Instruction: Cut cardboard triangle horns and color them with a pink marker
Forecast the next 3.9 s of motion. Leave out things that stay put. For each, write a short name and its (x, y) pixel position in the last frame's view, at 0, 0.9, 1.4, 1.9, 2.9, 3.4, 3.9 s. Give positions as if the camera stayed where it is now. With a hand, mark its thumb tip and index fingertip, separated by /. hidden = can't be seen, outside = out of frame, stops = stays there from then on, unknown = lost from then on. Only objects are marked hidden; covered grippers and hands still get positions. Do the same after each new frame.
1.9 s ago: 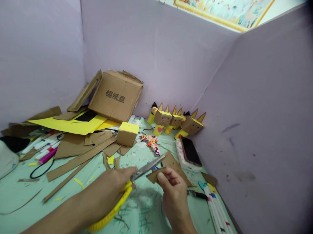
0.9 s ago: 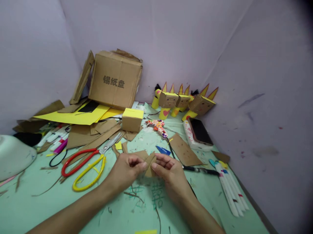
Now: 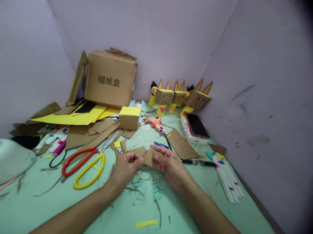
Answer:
cardboard triangle horn: (148, 157) (149, 156) (145, 152) (126, 134) hidden hidden hidden
cardboard triangle horn: (151, 160) (152, 159) (153, 152) (155, 156) stops
pink marker with white barrel: (232, 176) (232, 176) (232, 176) (232, 176) (232, 176) (232, 176) (243, 176)
left hand: (146, 158)/(142, 163) (147, 160)/(144, 167) (142, 157)/(139, 163) (124, 139)/(122, 144) (146, 162)/(141, 170) (148, 166)/(141, 165) (149, 166)/(143, 166)
right hand: (152, 155)/(151, 147) (149, 152)/(150, 148) (150, 155)/(150, 155) (158, 154)/(157, 151) (152, 153)/(150, 149) (242, 184)/(232, 182) (248, 174)/(238, 173)

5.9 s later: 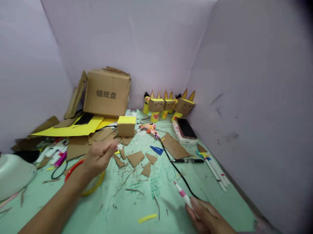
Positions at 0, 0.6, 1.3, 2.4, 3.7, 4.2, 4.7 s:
cardboard triangle horn: (146, 170) (146, 170) (151, 170) (193, 179) (164, 195) (162, 179) hidden
pink marker with white barrel: hidden (179, 190) (170, 156) (210, 170) (172, 181) (177, 174) (175, 175)
white marker cap: (120, 147) hidden hidden hidden (131, 163) stops
left hand: (123, 152)/(123, 161) (135, 157)/(136, 156) (146, 174)/(145, 172) (144, 164)/(147, 163) unknown

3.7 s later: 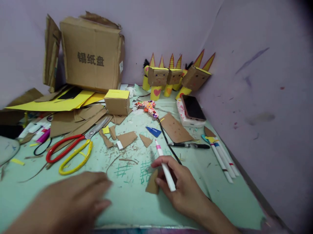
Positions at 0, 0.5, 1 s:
cardboard triangle horn: (153, 183) (153, 165) hidden
pink marker with white barrel: (165, 167) (171, 160) (170, 161)
right hand: (162, 180)/(156, 167) (166, 168)/(158, 162) (158, 169)/(162, 152)

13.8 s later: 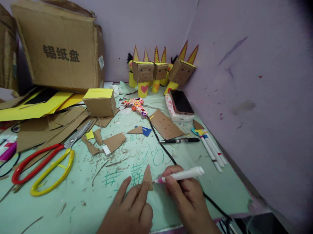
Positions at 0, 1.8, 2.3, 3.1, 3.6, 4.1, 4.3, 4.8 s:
cardboard triangle horn: (148, 179) hidden hidden (139, 185) stops
pink marker with white barrel: (180, 175) (216, 179) (235, 171) (177, 137) (165, 146) (180, 182) (160, 193) (165, 186)
white marker cap: (106, 150) (106, 150) (106, 150) (104, 153) (107, 149) (115, 156) (117, 159) (119, 169)
right hand: (168, 176)/(162, 182) (217, 189)/(199, 162) (223, 168)/(210, 151) (171, 132)/(164, 132) (161, 139)/(152, 140) (164, 174)/(157, 166) (146, 184)/(141, 177) (150, 183)/(144, 179)

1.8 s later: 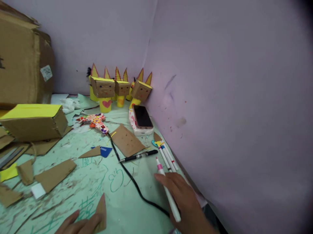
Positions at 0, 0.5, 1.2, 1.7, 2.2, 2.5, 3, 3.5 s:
pink marker with white barrel: (168, 191) (180, 180) (127, 160) (114, 172) (122, 215) outside (108, 225) (104, 227)
white marker cap: (38, 190) (38, 190) (32, 198) (33, 195) (47, 201) (50, 204) (52, 219) (63, 225)
right hand: (171, 201)/(155, 177) (173, 178)/(163, 165) (121, 156)/(116, 156) (109, 166)/(103, 167) (107, 209)/(101, 202) (82, 233)/(72, 228) (90, 228)/(84, 225) (82, 231)/(78, 228)

